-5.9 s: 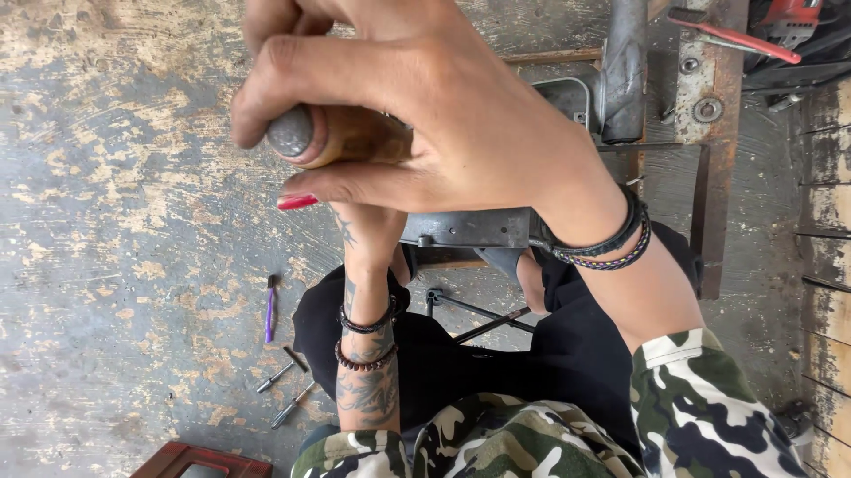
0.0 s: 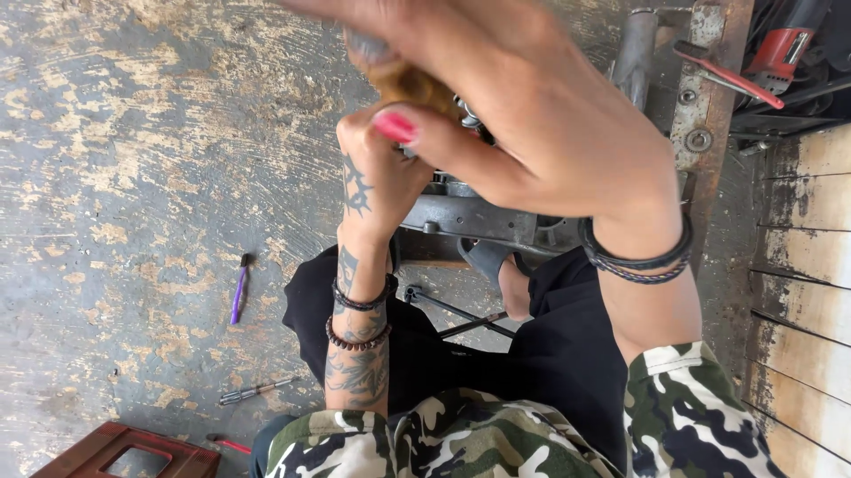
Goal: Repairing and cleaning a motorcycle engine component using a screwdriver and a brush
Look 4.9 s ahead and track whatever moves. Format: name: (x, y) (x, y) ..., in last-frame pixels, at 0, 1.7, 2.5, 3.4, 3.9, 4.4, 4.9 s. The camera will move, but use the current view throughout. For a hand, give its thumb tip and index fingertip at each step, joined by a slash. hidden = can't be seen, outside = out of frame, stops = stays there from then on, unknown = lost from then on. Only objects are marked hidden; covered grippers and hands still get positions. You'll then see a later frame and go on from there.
wooden-handled screwdriver with metal cap: (412, 85) (435, 101) hidden (410, 102) (405, 81) (468, 90) (376, 126)
left hand: (421, 133)/(421, 135) (422, 152)/(424, 144) (426, 135)/(399, 160) (444, 131)/(423, 116) (439, 132)/(409, 109) (468, 125)/(438, 84) (442, 135)/(435, 123)
right hand: (389, 98)/(322, 11) (366, 117)/(381, 41) (382, 109)/(346, 71) (351, 117)/(373, 44) unknown

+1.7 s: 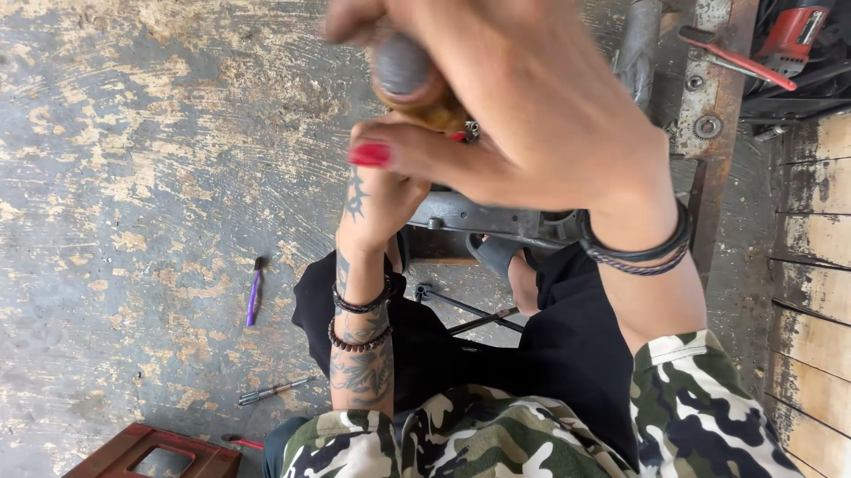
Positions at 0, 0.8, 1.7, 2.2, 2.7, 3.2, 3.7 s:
wooden-handled screwdriver with metal cap: (428, 104) hidden (402, 106) (402, 84) (460, 91) (371, 130) (433, 65)
left hand: (421, 153)/(422, 145) (424, 136)/(398, 162) (441, 132)/(419, 118) (437, 133)/(407, 111) (465, 125)/(433, 86) (440, 136)/(433, 124) (450, 129)/(440, 133)
right hand: (354, 124)/(365, 51) (368, 116)/(330, 82) (340, 125)/(356, 55) unknown

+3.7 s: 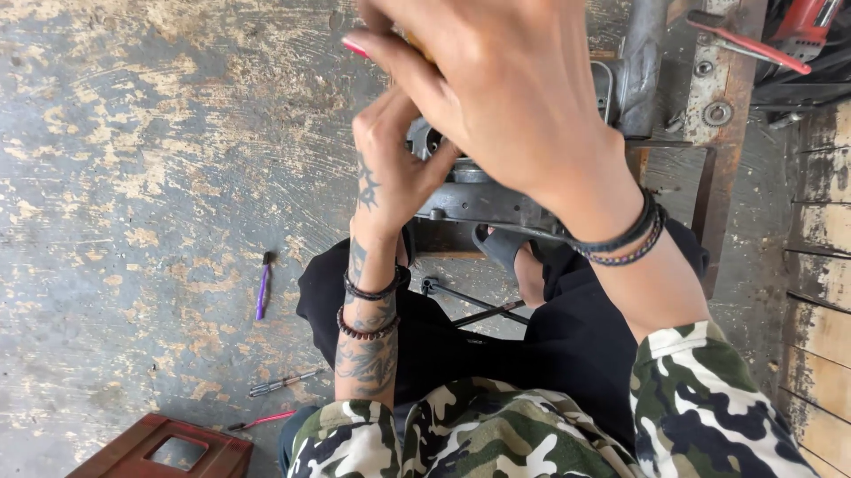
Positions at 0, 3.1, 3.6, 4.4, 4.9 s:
wooden-handled screwdriver with metal cap: (420, 48) (524, 64) (488, 46) (448, 51) (456, 41)
left hand: (443, 116)/(432, 119) (512, 94)/(509, 63) (487, 90)/(476, 66) (447, 103)/(449, 93) (469, 87)/(452, 102)
right hand: (343, 36)/(384, 31) (557, 53)/outside (474, 17)/outside (461, 8)/outside (483, 22)/outside

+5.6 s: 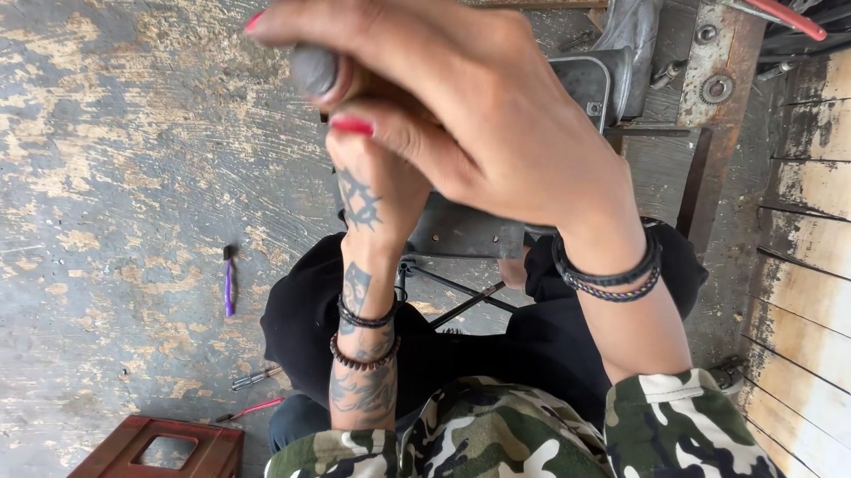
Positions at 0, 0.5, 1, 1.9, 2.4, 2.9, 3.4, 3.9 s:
wooden-handled screwdriver with metal cap: (359, 88) (390, 103) (390, 108) (362, 106) (364, 109) (371, 96) (418, 84) (414, 83)
left hand: (424, 124)/(401, 151) (414, 138)/(400, 166) (412, 139)/(402, 164) (396, 167)/(388, 180) (394, 168)/(385, 181) (427, 138)/(412, 160) (435, 126)/(409, 98) (420, 125)/(386, 124)
right hand: (336, 112)/(271, 44) (387, 94)/(327, 24) (354, 111)/(302, 29) (386, 105)/(366, 8) (369, 117)/(366, 18) (283, 141)/(304, 28) (396, 67)/(447, 28) (422, 54)/(425, 24)

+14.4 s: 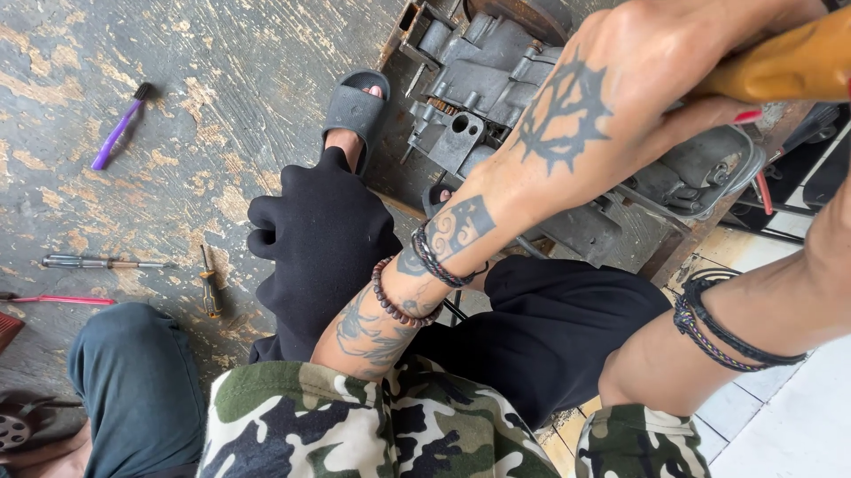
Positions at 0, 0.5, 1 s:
wooden-handled screwdriver with metal cap: (771, 69) (750, 55) (804, 59)
left hand: (761, 80)/(791, 25) (740, 82)/(745, 9) (757, 95)/(785, 35)

